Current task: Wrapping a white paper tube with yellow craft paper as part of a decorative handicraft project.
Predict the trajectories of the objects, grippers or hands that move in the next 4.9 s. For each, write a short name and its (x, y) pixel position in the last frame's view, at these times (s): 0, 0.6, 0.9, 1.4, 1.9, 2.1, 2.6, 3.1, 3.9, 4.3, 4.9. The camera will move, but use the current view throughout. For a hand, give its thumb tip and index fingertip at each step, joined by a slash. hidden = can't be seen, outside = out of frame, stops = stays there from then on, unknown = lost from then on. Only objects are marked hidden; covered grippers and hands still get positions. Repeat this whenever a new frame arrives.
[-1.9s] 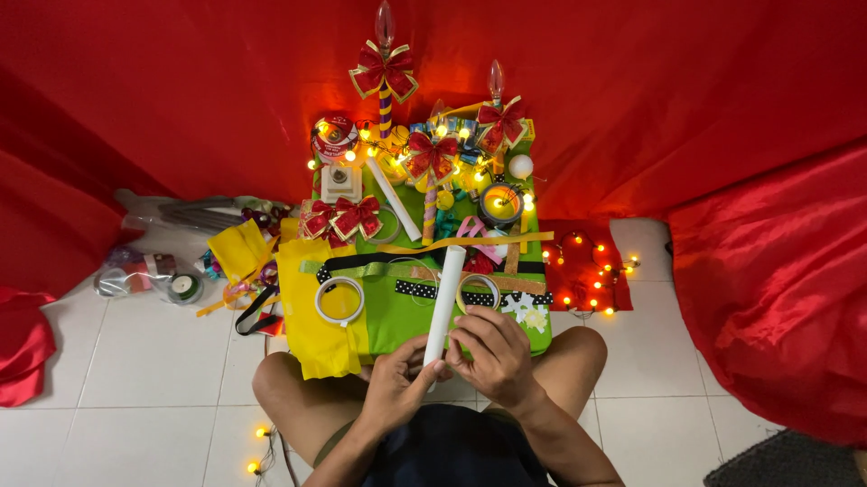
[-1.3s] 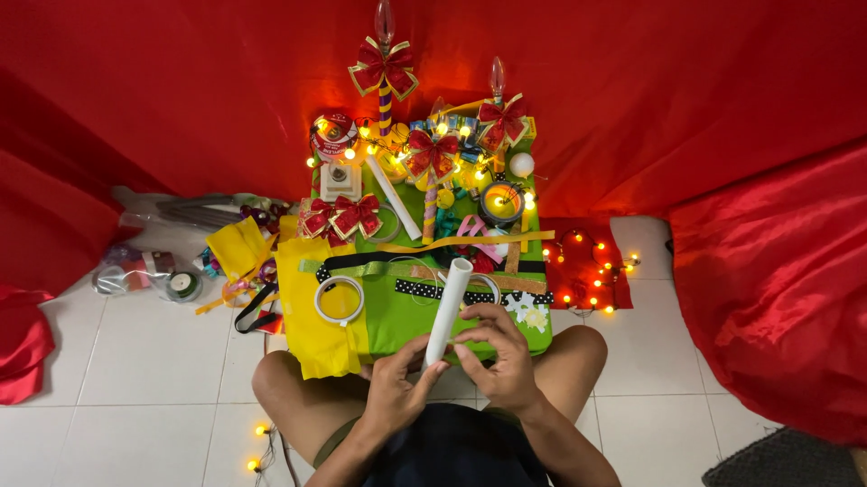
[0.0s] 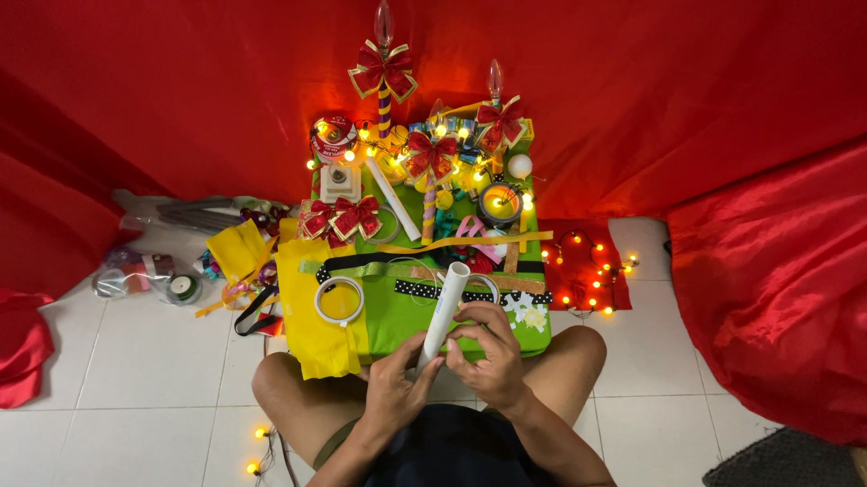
white paper tube: (443, 319) (417, 297) (395, 301) (406, 299) (417, 303) stops
left hand: (442, 361)/(433, 333) (425, 345)/(418, 323) (408, 341)/(413, 323) (416, 339)/(422, 321) (422, 340)/(433, 326) stops
right hand: (446, 338)/(451, 334) (451, 350)/(450, 350) (479, 329)/(466, 328) (532, 320)/(516, 316) (540, 315)/(542, 301) (539, 314)/(545, 299) (541, 312)/(551, 306) (546, 306)/(550, 303) (543, 307)/(551, 303) (543, 307)/(550, 304) (558, 307)/(555, 300)

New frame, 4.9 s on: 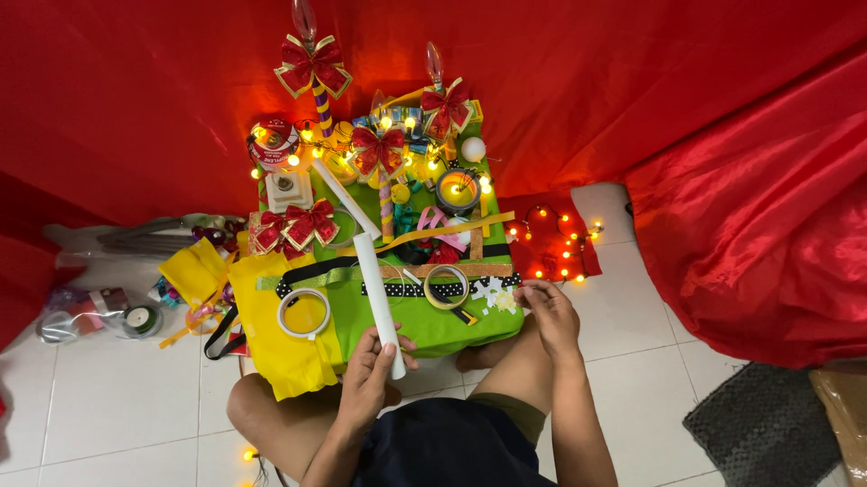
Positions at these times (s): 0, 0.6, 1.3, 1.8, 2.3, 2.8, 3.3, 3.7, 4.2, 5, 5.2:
white paper tube: (381, 306) (379, 307) (377, 308) (376, 309) (389, 303) (391, 320) (427, 336) (334, 321) (319, 308) (346, 324) (356, 339)
yellow craft paper sheet: (283, 327) (283, 327) (283, 327) (283, 327) (283, 327) (283, 327) (283, 327) (283, 327) (284, 334) (229, 377) (226, 425)
white tape roll: (303, 313) (303, 313) (303, 313) (303, 313) (303, 313) (303, 313) (303, 313) (303, 313) (307, 318) (331, 327) (331, 327)
left hand: (393, 344)/(401, 329) (391, 346)/(399, 330) (389, 347)/(397, 331) (389, 347)/(397, 331) (401, 341)/(407, 326) (387, 365)/(399, 341) (276, 374)/(279, 367) (263, 377)/(255, 372) (272, 379)/(259, 372) (197, 401)/(187, 367) (190, 461)/(180, 409)
right hand: (526, 290)/(523, 283) (520, 291)/(525, 280) (516, 287)/(521, 281) (517, 288)/(524, 278) (469, 320)/(465, 313) (401, 374)/(394, 361) (415, 382)/(413, 377) (339, 354)/(338, 328) (332, 334)/(333, 325) (361, 351)/(356, 329) (352, 383)/(355, 373)

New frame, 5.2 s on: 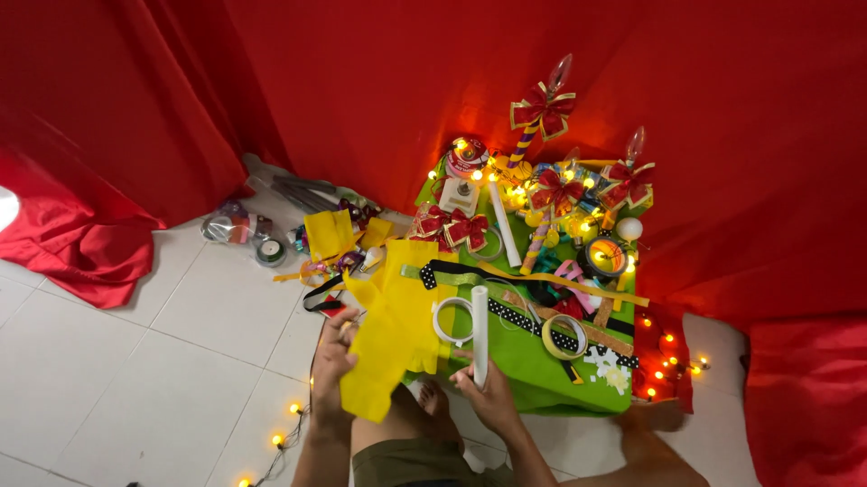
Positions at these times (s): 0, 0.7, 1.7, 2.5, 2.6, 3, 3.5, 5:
white paper tube: (480, 338) (598, 352) (539, 337) (568, 364) (561, 365) (541, 375) (525, 385) (493, 397)
yellow craft paper sheet: (381, 346) (499, 397) (497, 413) (460, 370) (461, 371) (475, 370) (473, 376) (488, 373)
left hand: (357, 357)/(358, 315) (451, 430)/(470, 368) (486, 404)/(500, 390) (447, 370)/(462, 350) (448, 369)/(463, 350) (458, 369)/(478, 350) (462, 367)/(484, 352) (460, 364)/(487, 355)
right hand: (461, 374)/(466, 368) (564, 372)/(566, 379) (511, 381)/(520, 370) (575, 397)/(548, 392) (574, 398)/(544, 390) (556, 405)/(529, 405) (544, 411)/(531, 404) (511, 428)/(508, 408)

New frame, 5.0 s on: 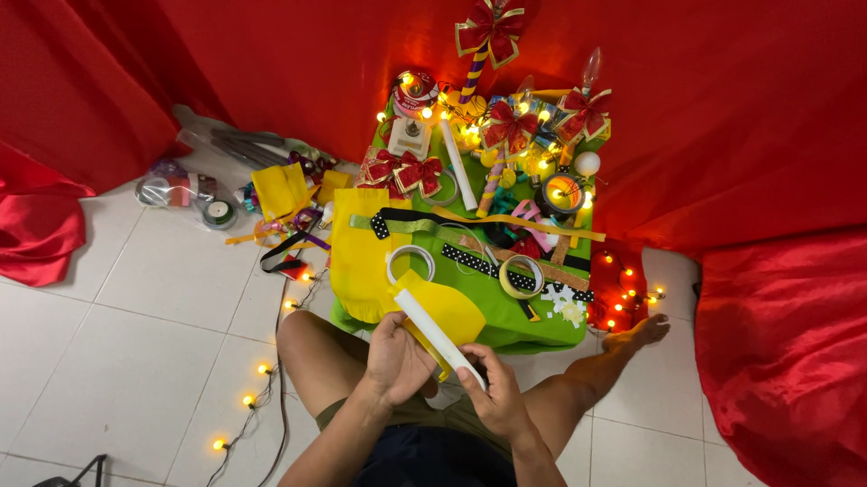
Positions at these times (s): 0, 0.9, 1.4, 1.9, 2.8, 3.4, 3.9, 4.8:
white paper tube: (442, 341) (434, 342) (428, 346) (445, 349) (458, 379) (433, 335) (453, 332) (468, 348)
yellow craft paper sheet: (439, 318) (434, 317) (429, 320) (437, 365) (460, 408) (452, 360) (484, 348) (490, 341)
left hand: (407, 311)/(435, 300) (390, 298)/(438, 294) (386, 297)/(437, 295) (394, 320)/(416, 298) (439, 383)/(436, 359) (420, 351)/(419, 334) (441, 350)/(433, 330) (458, 371)/(450, 343)
right hand: (459, 369)/(458, 350) (449, 372)/(449, 352) (442, 375)/(444, 357) (464, 366)/(455, 356) (477, 358)/(456, 376) (574, 345)/(548, 336) (467, 372)/(459, 349) (505, 344)/(515, 333)

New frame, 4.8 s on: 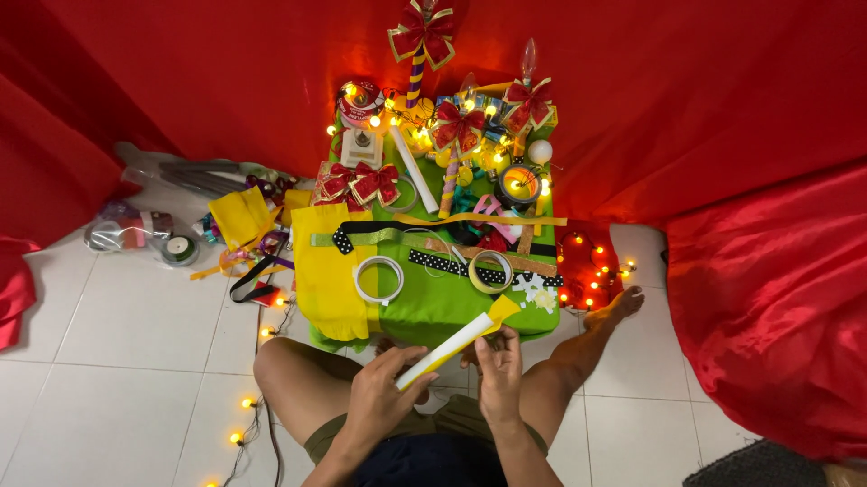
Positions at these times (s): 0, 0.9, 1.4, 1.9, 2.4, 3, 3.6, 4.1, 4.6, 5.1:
white paper tube: (444, 352) (456, 355) (469, 353) (475, 356) (477, 357) (472, 349) (478, 359) (483, 362) (486, 365) (490, 365)
yellow craft paper sheet: (465, 341) (455, 321) (470, 320) (477, 320) (473, 327) (477, 319) (482, 327) (478, 331) stops
left hand: (436, 376)/(425, 349) (446, 382)/(435, 352) (464, 385)/(456, 358) (468, 386)/(464, 356) (462, 378)/(463, 355) (460, 372)/(459, 347) (461, 382)/(466, 354) (459, 393)/(472, 361) (462, 393)/(473, 364) (473, 378)/(477, 363)
right hand: (480, 342)/(490, 329) (487, 335)/(484, 317) (510, 323)/(487, 306) (535, 327)/(497, 307) (534, 319)/(490, 294) (533, 321)/(494, 293) (506, 319)/(474, 296) (514, 321)/(478, 292) (521, 323)/(481, 290) (529, 326)/(490, 287)

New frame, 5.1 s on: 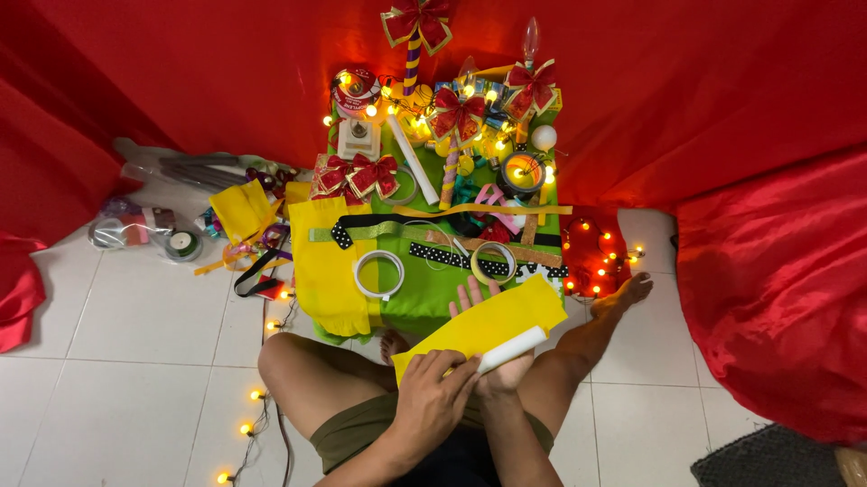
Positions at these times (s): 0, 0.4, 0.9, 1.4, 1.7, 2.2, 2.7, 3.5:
white paper tube: (493, 360) (492, 358) (488, 357) (490, 352) (488, 347) (483, 344) (481, 343) hidden
left hand: (475, 373)/(479, 358) (475, 372)/(478, 355) (475, 370)/(468, 370) (470, 376)/(472, 359) (464, 374)/(470, 354) (455, 369)/(464, 347) (449, 373)/(459, 354) (457, 365)/(459, 346)

